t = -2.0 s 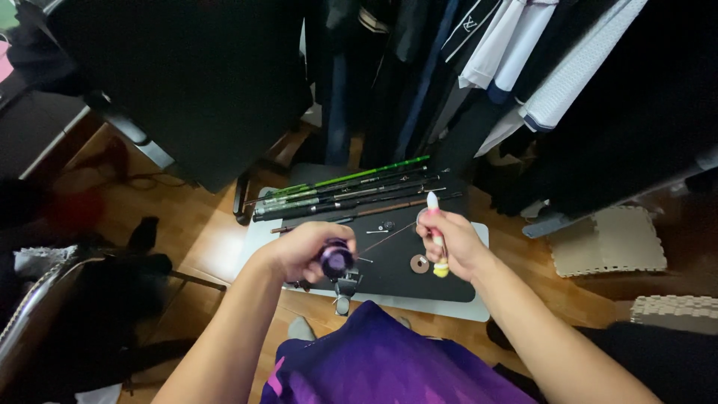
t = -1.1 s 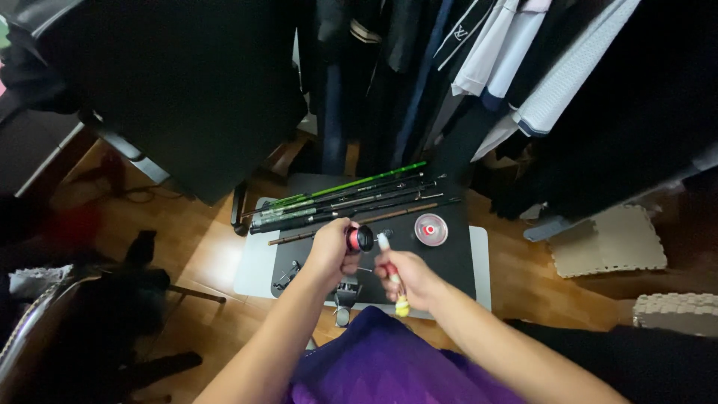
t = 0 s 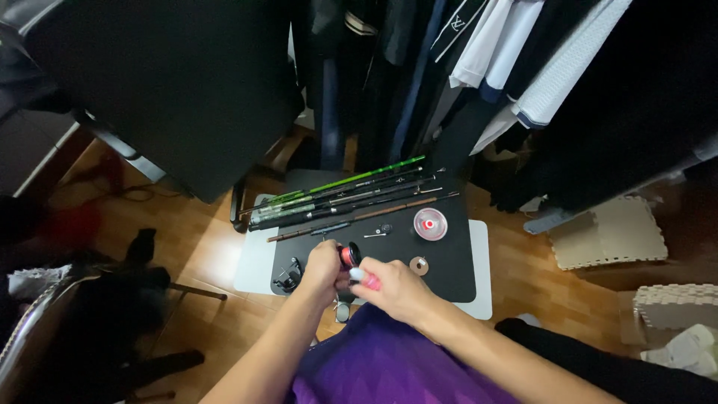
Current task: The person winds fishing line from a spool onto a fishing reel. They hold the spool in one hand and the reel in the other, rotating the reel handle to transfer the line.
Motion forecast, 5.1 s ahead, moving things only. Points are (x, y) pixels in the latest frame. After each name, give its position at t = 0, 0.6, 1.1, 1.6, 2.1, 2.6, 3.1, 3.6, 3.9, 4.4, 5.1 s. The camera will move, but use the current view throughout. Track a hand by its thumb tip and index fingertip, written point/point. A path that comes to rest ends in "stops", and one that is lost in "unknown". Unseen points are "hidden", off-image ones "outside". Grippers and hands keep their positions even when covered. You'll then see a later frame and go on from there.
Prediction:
purple and black reel spool with red line: (347, 256) (344, 261) (328, 250) (331, 245) (319, 239) (290, 200) (290, 143) (297, 178) (307, 261) (349, 222) (339, 184)
pink and yellow pen-shaped stick with white tip: (374, 284) (375, 293) (374, 291) (376, 300) (385, 315) (393, 329) (426, 306) (452, 293) (481, 235) (407, 265) (443, 264)
left hand: (334, 244)/(345, 251) (328, 247)/(336, 252) (313, 240)/(323, 251) (315, 232)/(327, 244) (309, 235)/(318, 238) (281, 198)/(287, 196) (277, 139)/(281, 145) (300, 161)/(302, 171) (324, 245)/(314, 261) (336, 203)/(342, 220) (346, 167)/(346, 188)
right hand: (354, 288)/(365, 277) (369, 310)/(362, 291) (359, 309)/(354, 293) (361, 324)/(357, 300) (370, 343)/(365, 333) (376, 357)/(393, 343) (404, 275)/(406, 286) (426, 270)/(430, 275) (452, 231)/(458, 237) (374, 271)/(381, 275) (415, 256)/(418, 264)

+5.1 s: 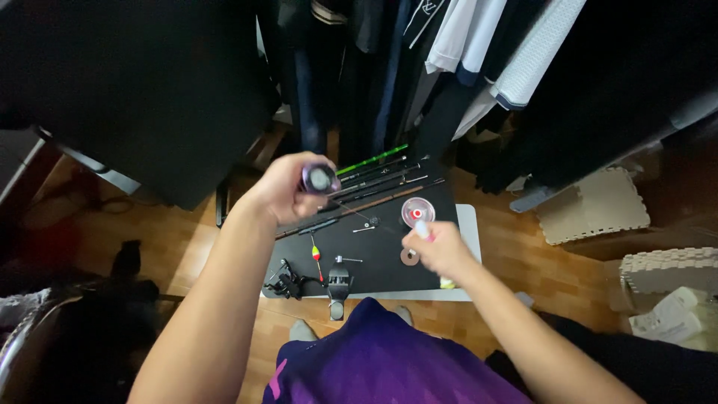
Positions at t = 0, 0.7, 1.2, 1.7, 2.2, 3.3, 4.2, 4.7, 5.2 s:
purple and black reel spool with red line: (319, 178) (363, 219) (359, 221) (365, 231) (343, 211) (267, 203) (243, 206) (303, 252) (275, 185)
pink and yellow pen-shaped stick with white tip: (432, 249) (405, 252) (414, 272) (394, 268) (395, 259) (450, 247) (497, 239) (514, 206) (417, 297)
left hand: (324, 160)/(327, 182) (351, 193)/(352, 203) (363, 192)/(366, 204) (355, 214)/(363, 231) (329, 196)/(336, 206) (254, 191)/(259, 205) (245, 175)/(255, 192) (303, 227)/(295, 229) (265, 183)/(270, 188)
right hand: (404, 243)/(407, 251) (375, 244)/(381, 252) (388, 258)/(394, 264) (366, 245)/(372, 258) (377, 238)/(386, 245) (426, 240)/(440, 238) (467, 237)/(471, 242) (487, 195)/(489, 199) (388, 307)/(394, 310)

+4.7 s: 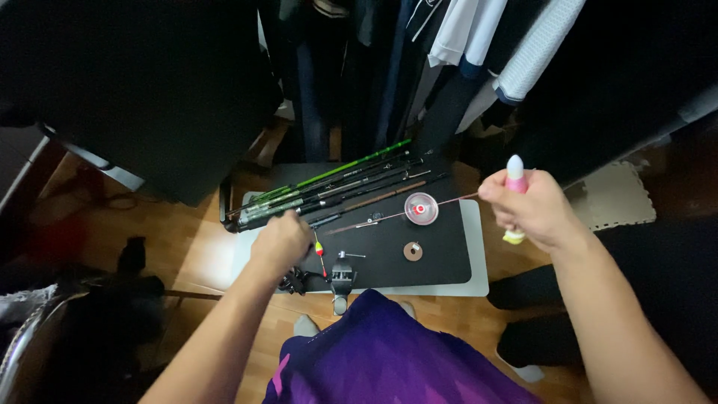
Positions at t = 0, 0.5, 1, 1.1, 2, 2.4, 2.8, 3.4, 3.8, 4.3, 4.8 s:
purple and black reel spool with red line: (303, 247) (274, 180) (333, 242) (334, 270) (304, 175) (303, 173) (330, 209) (348, 224) (348, 208) (363, 244) (337, 257)
pink and yellow pen-shaped stick with white tip: (515, 199) (417, 292) (467, 223) (476, 201) (377, 266) (397, 262) (428, 229) (379, 236) (395, 252) (393, 239) (391, 252)
left hand: (302, 222)/(295, 224) (264, 179)/(269, 183) (342, 218)/(344, 234) (342, 247)/(336, 267) (293, 165)/(301, 171) (292, 159)/(294, 171) (336, 186)/(338, 201) (350, 214)/(350, 227) (344, 190)/(343, 207) (360, 212)/(357, 219) (333, 234)/(328, 237)
right hand: (488, 188)/(490, 193) (389, 301)/(395, 304) (438, 224)/(444, 229) (446, 197)/(449, 203) (349, 278)/(354, 284) (367, 265)/(370, 269) (403, 221)/(407, 225) (349, 244)/(356, 251) (368, 251)/(374, 254) (368, 238)/(375, 243) (374, 272)/(383, 266)

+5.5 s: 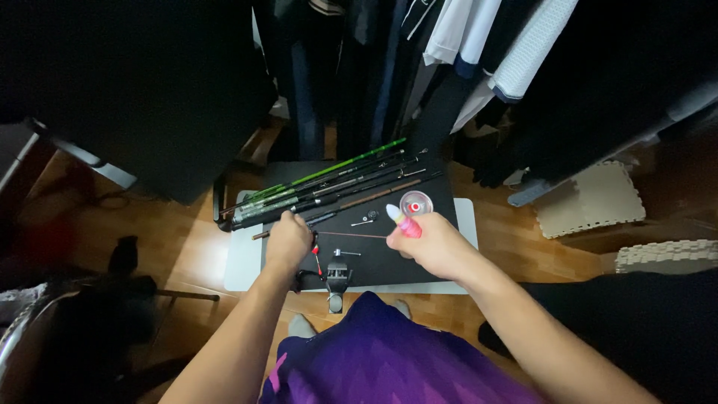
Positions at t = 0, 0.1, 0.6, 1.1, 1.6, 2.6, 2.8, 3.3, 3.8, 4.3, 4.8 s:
purple and black reel spool with red line: (312, 240) (322, 239) (321, 217) (312, 178) (366, 263) (354, 187) (364, 214) (359, 266) (343, 279) (293, 271) (335, 235)
pink and yellow pen-shaped stick with white tip: (413, 230) (402, 235) (379, 279) (402, 264) (442, 203) (392, 241) (412, 221) (392, 237) (413, 240) (442, 218) (396, 247)
left hand: (298, 216)/(295, 222) (308, 216)/(304, 221) (309, 204)/(321, 212) (309, 167)/(300, 181) (366, 240)/(373, 254) (343, 157)/(352, 176) (361, 183)/(367, 199) (364, 237)/(359, 251) (341, 247)/(335, 250) (294, 252)/(291, 252) (317, 211)/(315, 220)
right hand: (388, 243)/(395, 251) (376, 241)/(385, 247) (360, 287)/(378, 292) (380, 276)/(386, 278) (417, 203)/(427, 206) (366, 249)/(374, 252) (393, 221)/(399, 227) (371, 252)/(379, 247) (388, 253)/(399, 243) (412, 229)/(422, 228) (362, 258)/(374, 262)

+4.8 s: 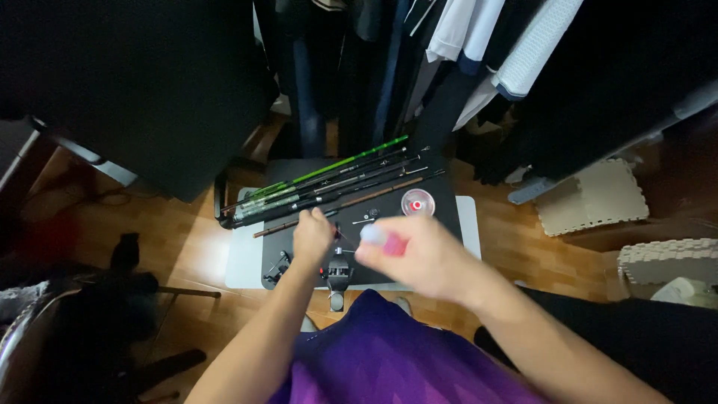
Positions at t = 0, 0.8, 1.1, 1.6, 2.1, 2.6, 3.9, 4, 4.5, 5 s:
purple and black reel spool with red line: (334, 232) (291, 198) (336, 255) (338, 235) (341, 215) (349, 243) (308, 209) (290, 205) (255, 208) (256, 193)
pink and yellow pen-shaped stick with white tip: (395, 245) (428, 238) (439, 203) (365, 258) (401, 241) (378, 237) (390, 271) (398, 271) (446, 256) (436, 284)
left hand: (316, 208)/(314, 218) (289, 171)/(293, 185) (347, 234)/(344, 248) (353, 231)/(352, 242) (341, 193)/(346, 207) (350, 217)/(355, 231) (297, 207)/(300, 207) (283, 205)/(286, 204) (246, 210)/(244, 211) (253, 188)/(251, 196)
right hand: (361, 255)/(374, 260) (405, 239)/(407, 243) (416, 196)/(422, 201) (342, 263)/(364, 264) (377, 250)/(390, 256) (361, 239)/(373, 242) (365, 285)/(396, 277) (372, 288)/(400, 281) (413, 244)/(423, 246) (408, 277)/(410, 281)

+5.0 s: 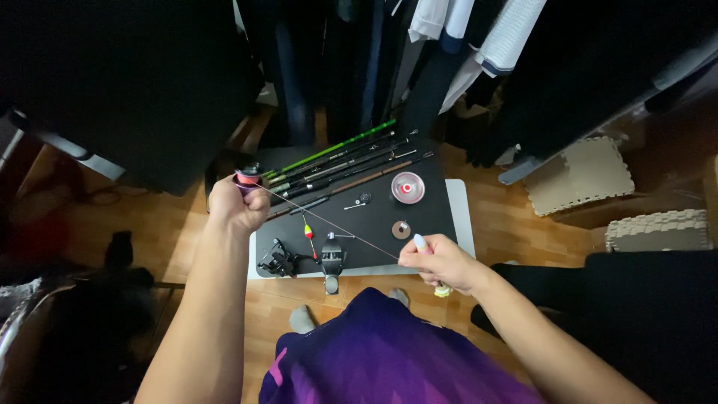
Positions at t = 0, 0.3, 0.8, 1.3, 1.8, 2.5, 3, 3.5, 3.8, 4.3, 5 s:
purple and black reel spool with red line: (247, 180) (289, 207) (312, 256) (326, 206) (307, 181) (354, 237) (349, 215) (346, 243) (349, 225) (336, 210) (270, 222)
pink and yellow pen-shaped stick with white tip: (431, 265) (453, 242) (460, 198) (367, 267) (395, 263) (388, 210) (387, 254) (369, 236) (363, 246) (377, 247) (389, 270)
left hand: (243, 174)/(242, 182) (295, 180)/(300, 196) (309, 252)/(309, 257) (316, 197)/(316, 206) (302, 171)/(307, 180) (341, 207)/(345, 218) (344, 198)/(344, 212) (340, 203)/(336, 207) (331, 206)/(338, 211) (321, 197)/(329, 203) (259, 215)/(265, 220)
right hand: (402, 259)/(405, 263) (426, 232)/(427, 236) (431, 180)/(433, 184) (335, 282)/(335, 282) (367, 267)/(369, 272) (358, 205)/(360, 211) (362, 246)/(359, 251) (351, 240)/(362, 236) (344, 247)/(350, 238) (354, 246)/(363, 233) (365, 271)/(375, 271)

